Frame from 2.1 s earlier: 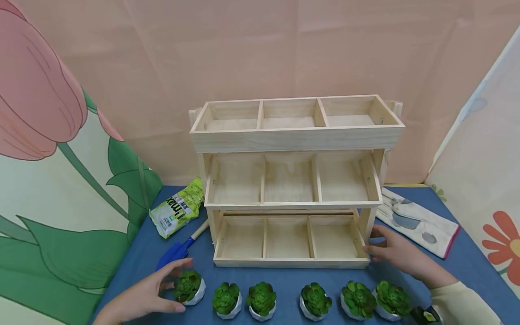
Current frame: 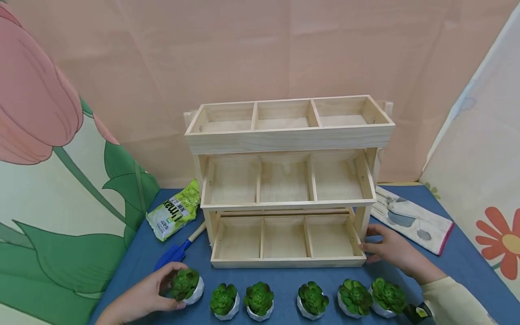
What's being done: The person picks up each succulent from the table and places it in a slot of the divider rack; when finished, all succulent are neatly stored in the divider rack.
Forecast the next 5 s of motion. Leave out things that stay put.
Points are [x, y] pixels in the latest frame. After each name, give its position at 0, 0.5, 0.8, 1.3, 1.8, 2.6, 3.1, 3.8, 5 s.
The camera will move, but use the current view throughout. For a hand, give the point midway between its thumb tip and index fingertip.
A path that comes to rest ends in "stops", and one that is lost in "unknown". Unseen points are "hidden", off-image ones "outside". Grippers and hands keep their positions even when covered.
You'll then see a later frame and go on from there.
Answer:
green succulent in white pot: [188, 286] [194, 269] [203, 258] [227, 246] [237, 243] [244, 240] stops
left hand: [183, 285] [191, 268] [200, 257] [224, 246] [234, 244] [243, 242] [244, 240] [236, 237] [221, 291]

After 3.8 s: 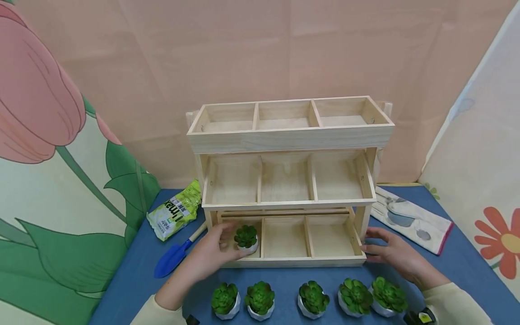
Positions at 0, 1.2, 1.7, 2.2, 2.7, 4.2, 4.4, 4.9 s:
green succulent in white pot: [226, 301] [226, 301] [226, 301] [225, 300] [225, 300] [240, 264] [244, 259] [257, 248]
left hand: [237, 236] [222, 290] [223, 293] [223, 300] [223, 299] [240, 264] [243, 260] [256, 247]

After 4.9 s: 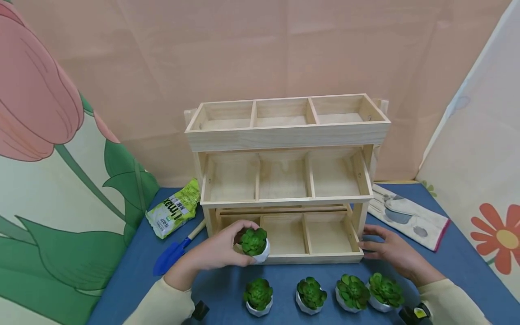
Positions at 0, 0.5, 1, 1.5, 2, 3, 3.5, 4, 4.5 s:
green succulent in white pot: [255, 245] [269, 236] [281, 232] stops
left hand: [254, 244] [269, 236] [282, 233] [288, 240] [285, 235] [261, 266] [251, 278] [251, 283] [254, 288]

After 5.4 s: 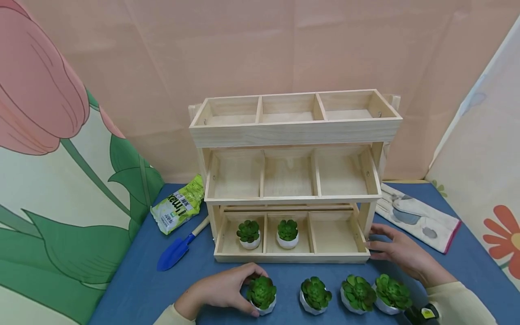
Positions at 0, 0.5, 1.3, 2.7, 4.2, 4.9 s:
green succulent in white pot: [262, 295] [262, 295] [266, 277] [292, 241] [336, 231] [343, 236]
left hand: [259, 295] [259, 295] [265, 277] [289, 242] [335, 233] [340, 236]

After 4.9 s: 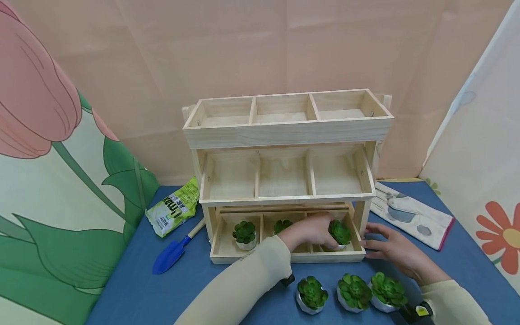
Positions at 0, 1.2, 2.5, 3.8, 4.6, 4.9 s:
left hand: [336, 235] [332, 232] [277, 239] [202, 229] [209, 238] [210, 239]

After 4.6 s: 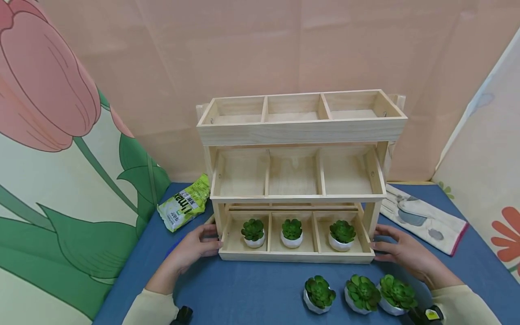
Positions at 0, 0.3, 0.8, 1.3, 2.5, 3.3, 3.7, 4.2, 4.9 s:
right hand: [368, 233] [368, 233] [368, 232] [377, 231] [406, 268] [395, 281] [394, 287] [390, 290] unknown

